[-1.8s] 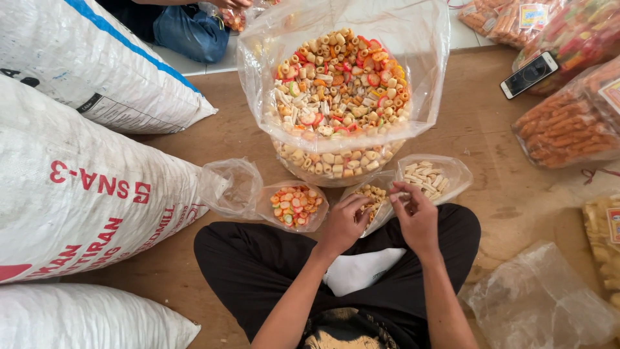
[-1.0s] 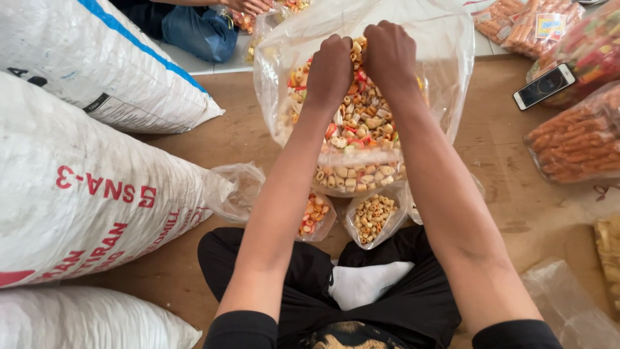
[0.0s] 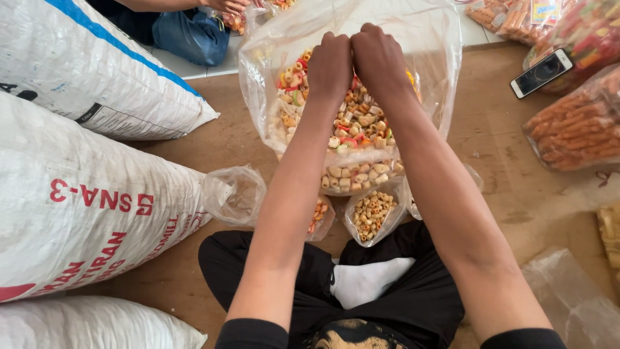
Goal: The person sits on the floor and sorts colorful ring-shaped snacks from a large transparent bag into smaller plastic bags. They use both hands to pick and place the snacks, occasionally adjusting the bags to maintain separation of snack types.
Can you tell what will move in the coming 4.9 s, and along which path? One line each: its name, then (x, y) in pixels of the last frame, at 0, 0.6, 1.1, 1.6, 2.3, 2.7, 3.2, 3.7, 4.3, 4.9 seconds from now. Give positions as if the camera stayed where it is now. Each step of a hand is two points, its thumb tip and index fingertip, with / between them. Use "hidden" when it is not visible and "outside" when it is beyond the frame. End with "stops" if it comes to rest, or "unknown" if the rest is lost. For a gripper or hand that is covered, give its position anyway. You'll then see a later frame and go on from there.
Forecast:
tan ring snack: hidden (342, 179) (353, 231) (372, 225) hidden hidden hidden hidden hidden hidden
tan ring snack: hidden (401, 171) (392, 226) hidden hidden hidden hidden hidden hidden hidden
left hand: (340, 59)/(347, 70) (349, 190)/(345, 174) (354, 239)/(354, 228) (373, 229)/(374, 219) (384, 227)/(388, 209) (339, 122)/(344, 112) (322, 97)/(324, 98) (327, 101)/(328, 102) (339, 87)/(346, 94) (338, 96)/(343, 101)
right hand: (374, 62)/(369, 65) (397, 179)/(400, 164) (394, 229)/(393, 221) (389, 223)/(388, 211) (397, 204)/(395, 191) (370, 125)/(366, 112) (359, 102)/(349, 97) (353, 101)/(353, 96) (359, 98)/(360, 89) (407, 196)/(414, 180)

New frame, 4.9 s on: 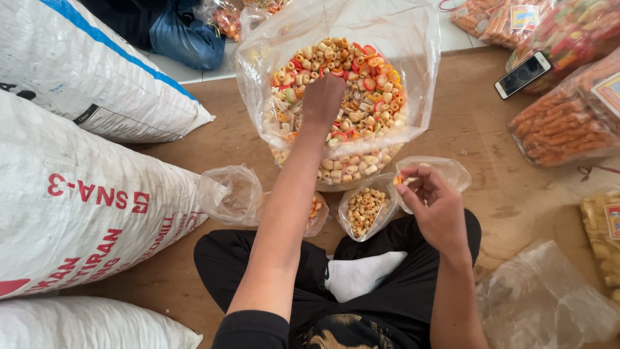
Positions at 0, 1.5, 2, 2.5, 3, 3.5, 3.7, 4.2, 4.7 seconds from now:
left hand: (332, 97)/(337, 102) (364, 217)/(364, 211) (362, 216)/(365, 208) (378, 192)/(382, 184) (372, 104)/(376, 107) (379, 93)/(378, 95) (376, 87)/(377, 84) (374, 194)/(369, 181) (368, 219)/(364, 212)
right hand: (399, 188)/(405, 172) (377, 207)/(379, 196) (388, 200)/(387, 187) (391, 79)/(390, 96) (396, 77)/(392, 84) (391, 75)/(384, 83) (391, 75)/(382, 67) (395, 167)/(400, 151) (371, 205)/(372, 195)

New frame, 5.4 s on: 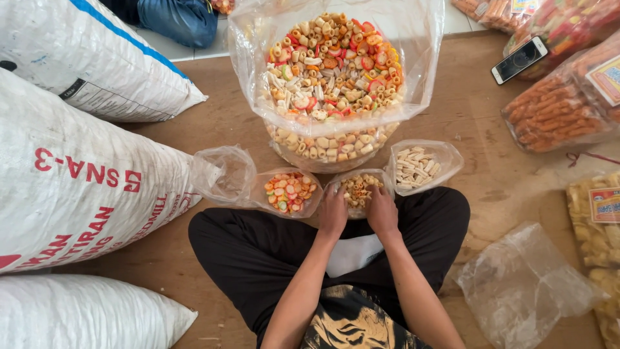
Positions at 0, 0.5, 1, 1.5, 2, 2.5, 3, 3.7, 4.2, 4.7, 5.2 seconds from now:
left hand: (345, 199)/(344, 186) (335, 199)/(336, 188) (330, 197)/(336, 185) (327, 197)/(326, 192) (330, 196)/(330, 192) (354, 199)/(356, 188) (347, 202)/(354, 183) (348, 208)/(354, 185) (348, 175)/(355, 164) (300, 63)/(309, 72) (316, 69)/(319, 72)
right hand: (368, 201)/(368, 191) (352, 192)/(347, 181) (341, 191)/(340, 192) (339, 201)/(339, 197) (338, 204)/(334, 197) (361, 198)/(357, 188) (368, 205)/(368, 182) (366, 215)/(362, 183) (373, 174)/(367, 161) (344, 54)/(335, 58) (320, 76)/(323, 71)

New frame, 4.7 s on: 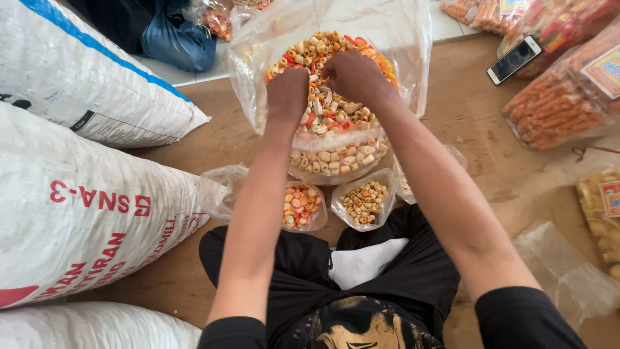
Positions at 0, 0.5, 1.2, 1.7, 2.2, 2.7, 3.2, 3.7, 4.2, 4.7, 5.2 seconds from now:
tan ring snack: hidden hidden hidden hidden (309, 88) (343, 191) hidden hidden hidden hidden hidden
pale yellow round cracker: hidden hidden hidden hidden hidden (372, 176) (368, 210) (375, 208) hidden hidden hidden
left hand: (291, 87)/(301, 95) (308, 91)/(311, 94) (307, 96)/(308, 93) (292, 92)/(296, 97) (317, 87)/(317, 82) (348, 195)/(345, 186) (353, 221)/(353, 214) (354, 212)/(353, 205) (311, 244)/(315, 241) (311, 245)/(314, 241) (343, 167)/(344, 160)
right hand: (333, 77)/(324, 81) (312, 98)/(315, 92) (315, 95)/(319, 89) (326, 84)/(326, 81) (355, 89)/(350, 81) (374, 177)/(375, 175) (367, 214)/(367, 210) (374, 211)/(373, 207) (302, 213)/(299, 208) (299, 216)/(294, 209) (348, 122)/(343, 110)

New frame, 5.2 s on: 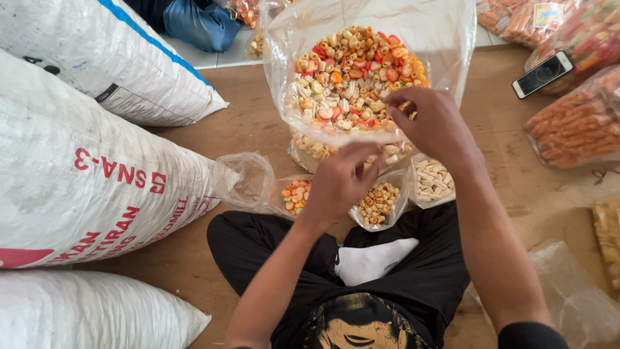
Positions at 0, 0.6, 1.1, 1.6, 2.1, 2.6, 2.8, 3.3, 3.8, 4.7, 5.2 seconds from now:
yellow-green round cracker: hidden hidden (367, 125) (344, 225) (322, 228) (317, 235) (337, 217) hidden hidden hidden hidden
pink-edged round cracker: hidden hidden (402, 112) (365, 224) hidden hidden hidden hidden hidden hidden hidden
left hand: (384, 161)/(385, 153) (374, 109)/(372, 99) (373, 132)/(366, 130) (343, 231)/(343, 228) (321, 234)/(322, 230) (316, 240)/(318, 236) (338, 221)/(335, 216) (300, 208)/(298, 204) (295, 228)/(296, 223) (299, 215)/(300, 204) (306, 217)/(308, 205)
right hand: (389, 115)/(385, 103) (391, 110)/(396, 105) (399, 124)/(403, 116) (365, 228)/(364, 224) (321, 216)/(322, 209) (317, 210)/(314, 203) (349, 210)/(346, 205) (348, 222)/(342, 214) (299, 202)/(295, 198) (313, 216)/(318, 214) (316, 215)/(315, 209)

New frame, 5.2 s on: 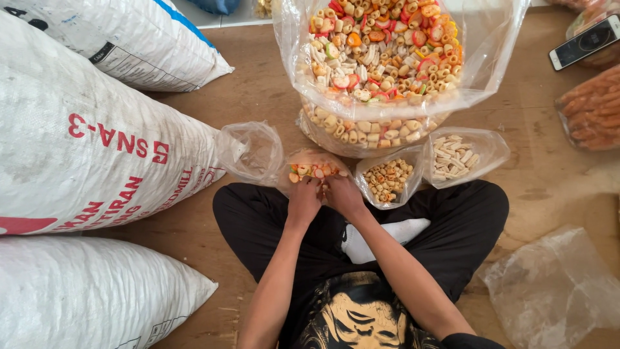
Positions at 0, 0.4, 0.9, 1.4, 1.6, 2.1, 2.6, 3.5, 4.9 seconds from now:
small plastic bag of colorful round crackers: (315, 174) (350, 179) stops
left hand: (318, 193)/(320, 181) (348, 194)/(350, 188) (383, 196)/(386, 190) (371, 200)/(373, 180) (392, 183)/(394, 168) (395, 59)/(397, 74) (386, 66)/(387, 78) (390, 192)/(386, 190) (392, 81)/(392, 81)
right hand: (327, 191)/(327, 185) (362, 197)/(361, 185) (402, 196)/(403, 186) (397, 206)/(401, 193) (411, 176)/(409, 160) (422, 67)/(409, 72) (424, 60)/(415, 68) (398, 183)/(398, 175) (401, 70)/(405, 66)

